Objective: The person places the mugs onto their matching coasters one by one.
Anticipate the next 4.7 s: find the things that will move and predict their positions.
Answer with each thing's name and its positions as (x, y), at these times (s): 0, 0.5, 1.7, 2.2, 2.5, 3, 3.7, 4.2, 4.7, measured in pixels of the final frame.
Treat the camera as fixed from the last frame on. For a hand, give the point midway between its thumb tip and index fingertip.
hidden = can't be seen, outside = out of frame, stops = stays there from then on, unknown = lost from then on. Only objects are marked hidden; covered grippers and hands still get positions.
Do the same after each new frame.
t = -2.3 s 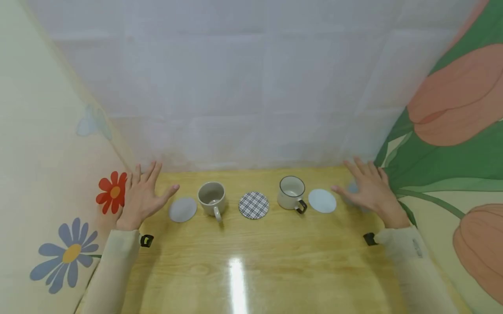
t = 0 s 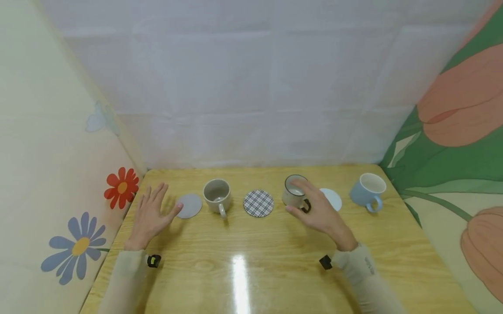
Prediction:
left hand: (176, 196) (178, 202) (182, 208) stops
right hand: (293, 195) (281, 203) (261, 214) (257, 215) (252, 216) (246, 217) (241, 219) (235, 221) (233, 219)

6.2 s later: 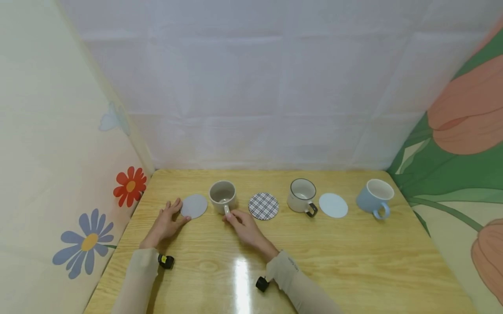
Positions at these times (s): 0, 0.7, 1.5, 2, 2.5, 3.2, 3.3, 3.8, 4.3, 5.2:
gray-beige ceramic mug: (224, 197) (221, 198) (219, 194) (216, 193) (215, 191) (210, 189) (209, 189) (201, 190) (198, 189) (195, 189)
right hand: (228, 219) (228, 219) (227, 214) (225, 213) (225, 210) (220, 209) (220, 210) (211, 212) (206, 212) (200, 211)

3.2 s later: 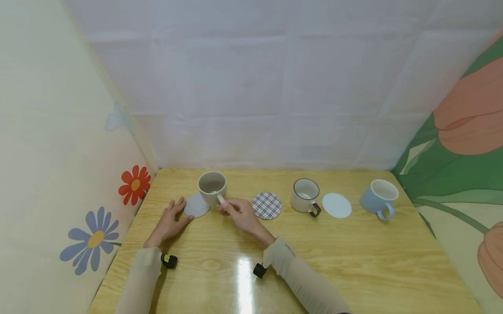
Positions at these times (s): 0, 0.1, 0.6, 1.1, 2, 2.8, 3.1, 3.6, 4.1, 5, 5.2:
gray-beige ceramic mug: (213, 188) (212, 189) (204, 190) (201, 189) (198, 189) (194, 192) (191, 193) stops
right hand: (223, 209) (223, 209) (214, 212) (209, 211) (203, 211) (199, 213) (197, 215) stops

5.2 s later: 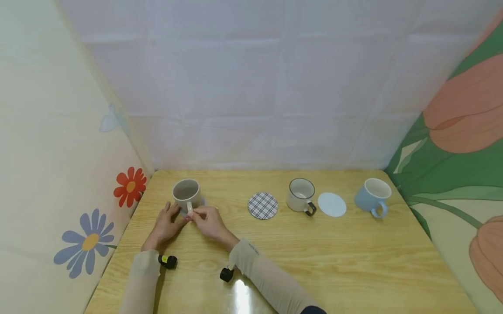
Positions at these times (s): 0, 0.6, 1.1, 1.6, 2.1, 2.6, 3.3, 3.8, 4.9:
left hand: (187, 210) (187, 210) (189, 210) (189, 210) (187, 210) (179, 212) (174, 212) (173, 210) (180, 207)
right hand: (189, 216) (188, 217) (189, 217) (190, 216) (192, 214) (196, 213) (204, 216) (212, 213) (231, 216)

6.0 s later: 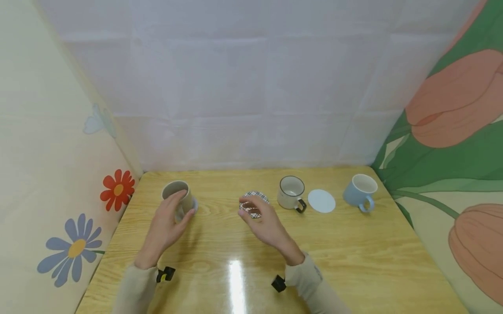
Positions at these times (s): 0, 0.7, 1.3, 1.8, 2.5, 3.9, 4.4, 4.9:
left hand: (192, 202) (206, 201) (213, 200) (222, 199) (231, 198) (241, 201) (244, 202) (246, 203)
right hand: (242, 208) (256, 205) (265, 202) (275, 201) (287, 198) (305, 198) (306, 201) (307, 202)

